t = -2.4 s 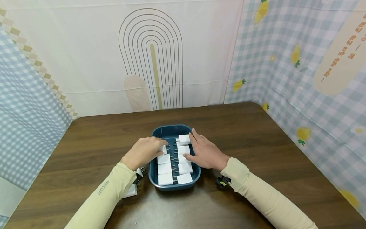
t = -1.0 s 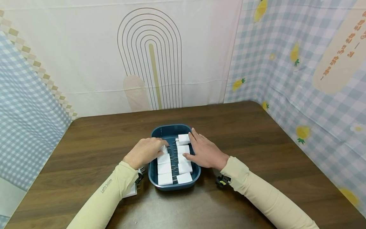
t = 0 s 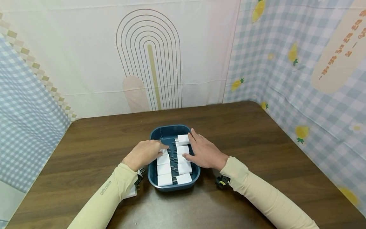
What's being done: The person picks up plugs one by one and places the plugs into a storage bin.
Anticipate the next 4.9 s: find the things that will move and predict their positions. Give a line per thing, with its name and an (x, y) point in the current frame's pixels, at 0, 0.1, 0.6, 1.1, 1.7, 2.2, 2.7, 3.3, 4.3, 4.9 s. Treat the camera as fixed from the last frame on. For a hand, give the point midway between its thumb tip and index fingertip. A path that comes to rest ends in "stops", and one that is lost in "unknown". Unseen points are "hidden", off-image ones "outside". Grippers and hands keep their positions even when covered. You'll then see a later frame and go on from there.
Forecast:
white plug adapter: (136, 175) (136, 175) (136, 175) (136, 175) (136, 175) (136, 175) (136, 175) (134, 177) (134, 171) (133, 165)
left hand: (167, 151) (167, 152) (165, 153) (162, 147) (150, 145) (144, 158) (142, 168) (144, 173) (145, 164) (145, 158)

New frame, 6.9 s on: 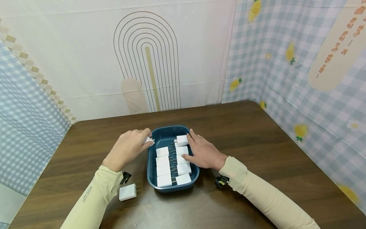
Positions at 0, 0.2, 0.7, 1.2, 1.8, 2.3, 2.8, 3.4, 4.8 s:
white plug adapter: (148, 141) (153, 141) (159, 144) (162, 143) stops
left hand: (153, 140) (158, 141) (165, 144) (170, 143) stops

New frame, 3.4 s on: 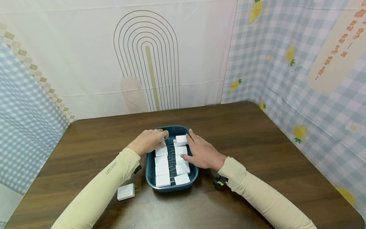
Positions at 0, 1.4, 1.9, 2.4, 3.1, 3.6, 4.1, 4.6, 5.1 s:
left hand: (168, 142) (168, 144) (168, 143) (163, 142) (148, 151) (139, 175) (139, 191) (134, 193) (132, 193)

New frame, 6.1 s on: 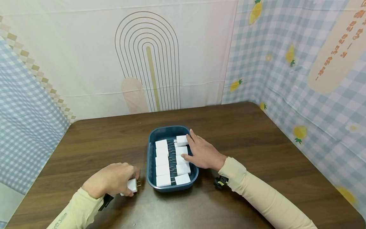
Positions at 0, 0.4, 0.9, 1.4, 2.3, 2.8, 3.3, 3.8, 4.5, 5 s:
white plug adapter: (130, 186) (131, 183) (131, 180) (132, 174) (138, 168) (145, 165) (151, 164) (156, 162) (159, 162) (159, 164)
left hand: (135, 189) (135, 186) (136, 181) (138, 174) (144, 168) (151, 164) (157, 162) (163, 161) (166, 161) (165, 164)

